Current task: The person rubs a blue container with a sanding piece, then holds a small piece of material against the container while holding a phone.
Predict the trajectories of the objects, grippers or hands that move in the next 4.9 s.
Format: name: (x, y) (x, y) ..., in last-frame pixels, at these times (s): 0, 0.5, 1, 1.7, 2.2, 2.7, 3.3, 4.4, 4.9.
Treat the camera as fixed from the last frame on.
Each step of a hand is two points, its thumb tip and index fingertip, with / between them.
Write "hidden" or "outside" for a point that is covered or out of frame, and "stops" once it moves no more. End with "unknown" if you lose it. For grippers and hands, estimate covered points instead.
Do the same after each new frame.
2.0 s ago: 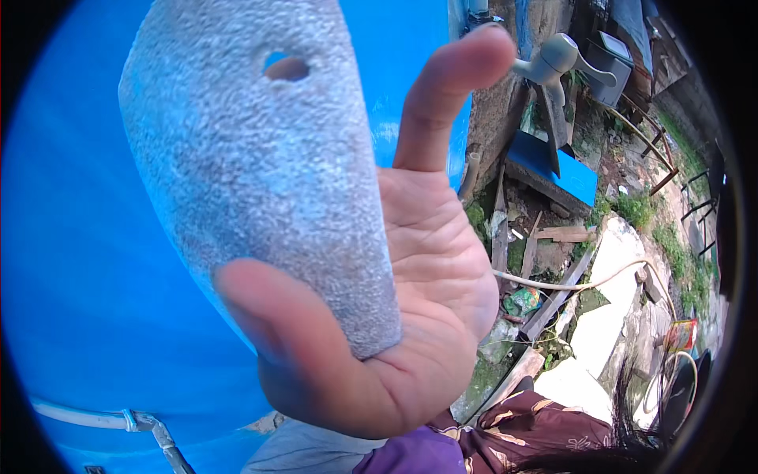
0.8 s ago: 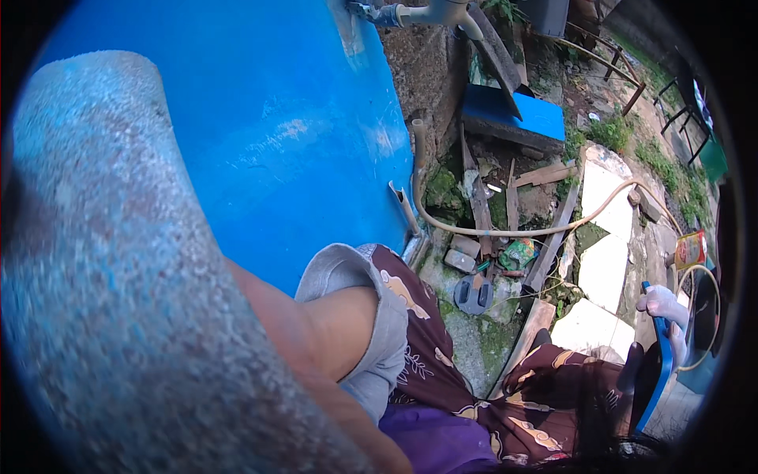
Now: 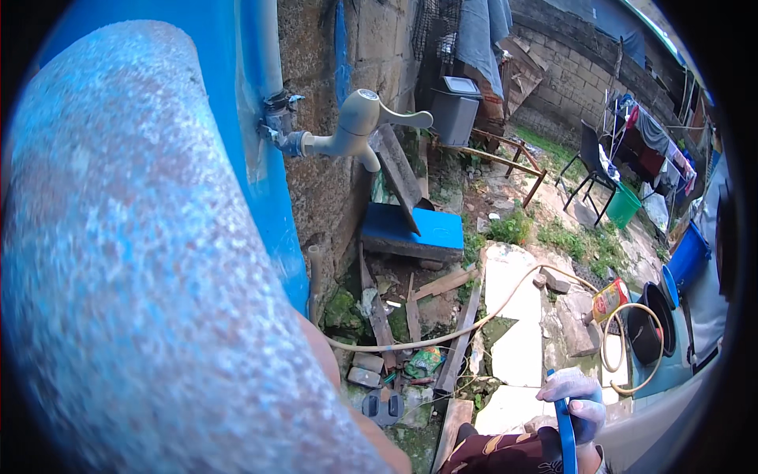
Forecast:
worn blue-gray sandpaper piece: (154, 267) (145, 386) (319, 269) (287, 251) (308, 286) (307, 263) (294, 260) (289, 274) (282, 270)
smartphone in blue case: (563, 427) (546, 442) (543, 395) (475, 407) (465, 418) (468, 418) (469, 417) (457, 456) (460, 452)
right hand: (557, 434)/(573, 419) (522, 434)/(558, 397) (519, 408)/(541, 352) (469, 392)/(457, 405) (457, 414)/(444, 423) (458, 406)/(444, 421) (463, 411)/(451, 420) (465, 473)/(450, 444) (467, 469)/(453, 437)

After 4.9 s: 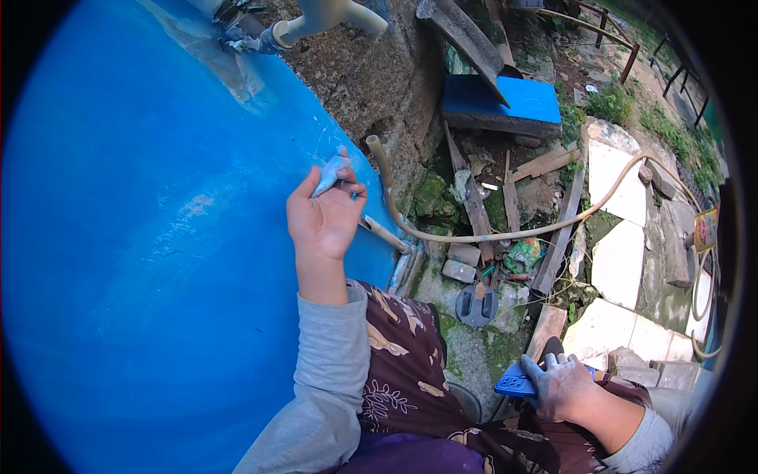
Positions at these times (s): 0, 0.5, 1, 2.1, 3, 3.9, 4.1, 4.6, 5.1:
worn blue-gray sandpaper piece: (328, 175) (309, 178) (339, 178) (331, 177) (329, 179) (313, 175) (338, 177) (313, 178) (330, 178)
left hand: (317, 164)/(344, 151) (299, 166)/(325, 148) (323, 166)/(348, 155) (318, 166)/(341, 154) (319, 167)/(344, 154) (308, 165)/(334, 147) (325, 164)/(350, 152) (308, 164)/(331, 153) (317, 166)/(340, 152)

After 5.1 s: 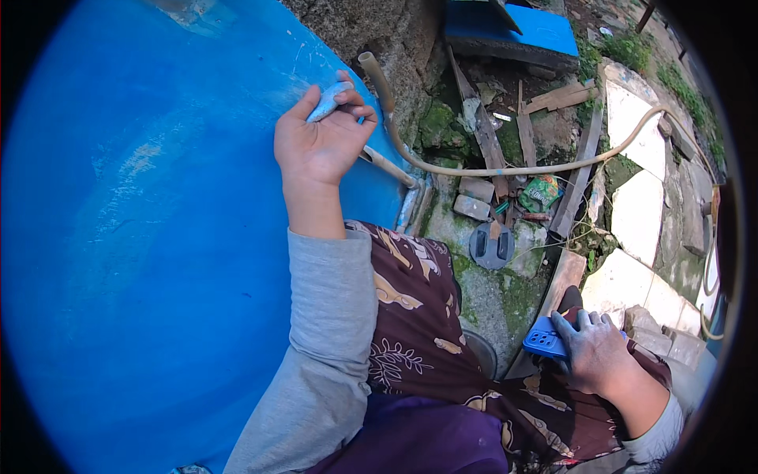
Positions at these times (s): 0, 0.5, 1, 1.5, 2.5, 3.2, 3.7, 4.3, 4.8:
worn blue-gray sandpaper piece: (328, 102) (339, 99) (320, 102) (298, 102) (324, 100) (333, 99) (325, 102) (299, 99) (330, 100)
left hand: (311, 90)/(338, 72) (324, 87)/(351, 70) (313, 89)/(340, 71) (296, 89)/(324, 69) (312, 89)/(342, 69) (325, 85)/(350, 71) (316, 90)/(342, 72) (298, 86)/(330, 63) (323, 86)/(354, 70)

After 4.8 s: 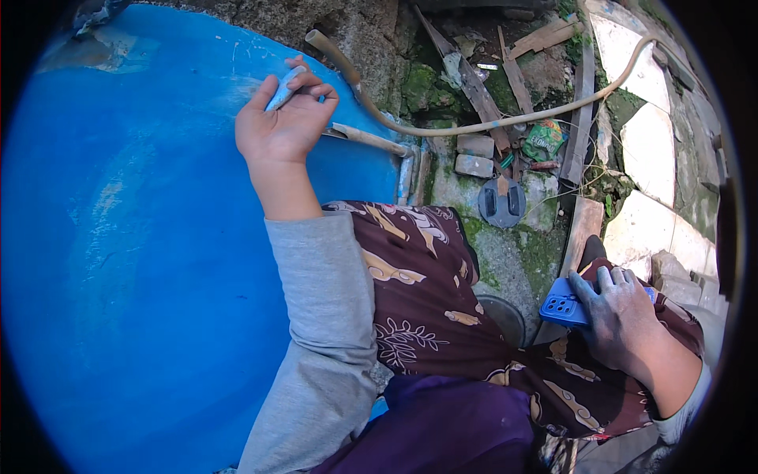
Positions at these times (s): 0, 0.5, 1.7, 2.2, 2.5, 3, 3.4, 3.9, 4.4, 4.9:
worn blue-gray sandpaper piece: (284, 89) (284, 89) (283, 88) (253, 100) (300, 80) (287, 85) (285, 84) (266, 92) (241, 99) (265, 96)
left hand: (273, 77)/(302, 52) (271, 78)/(296, 52) (268, 80)/(293, 54) (250, 89)/(275, 60) (280, 74)/(305, 49) (273, 76)/(295, 53) (273, 75)/(301, 46) (256, 79)/(281, 48) (234, 87)/(261, 49) (249, 86)/(271, 52)

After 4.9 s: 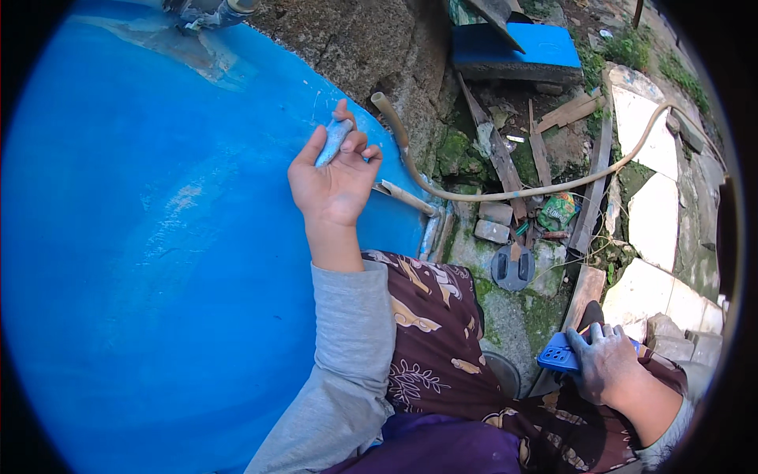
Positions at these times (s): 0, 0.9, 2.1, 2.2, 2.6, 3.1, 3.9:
worn blue-gray sandpaper piece: (333, 141) (358, 141) (350, 141) (328, 141) (333, 142) (308, 145) (312, 144)
left hand: (321, 129)/(344, 102) (345, 128)/(368, 110) (342, 128)/(364, 107) (318, 131)/(339, 103) (327, 130)/(349, 106) (305, 132)/(326, 102) (305, 130)/(326, 100)

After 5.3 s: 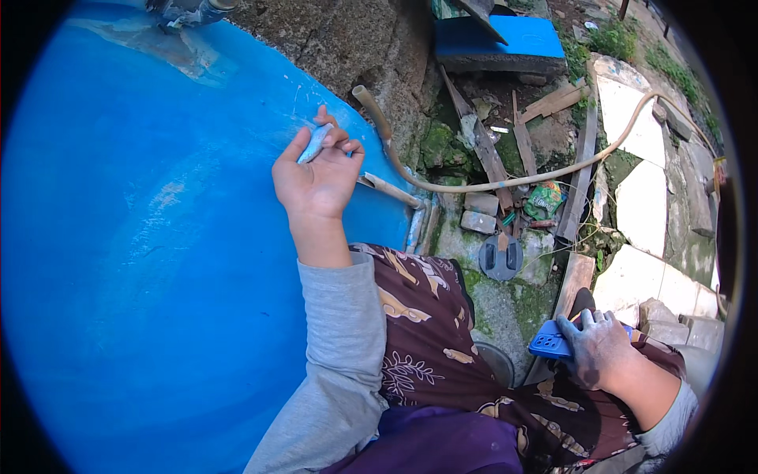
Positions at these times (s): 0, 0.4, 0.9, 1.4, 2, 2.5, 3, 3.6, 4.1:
worn blue-gray sandpaper piece: (315, 143) (307, 145) (264, 155) (292, 147) (296, 152) (280, 151) (283, 149) (301, 150) (281, 150)
smartphone in blue case: (570, 340) (568, 341) (554, 334) (562, 338) stops
left hand: (298, 133)/(316, 109) (298, 133)/(317, 109) (275, 136)/(295, 106) (284, 131)/(303, 104) (284, 136)/(301, 111) (271, 135)/(287, 105) (275, 134)/(291, 104) (286, 138)/(301, 111) (279, 137)/(293, 106)

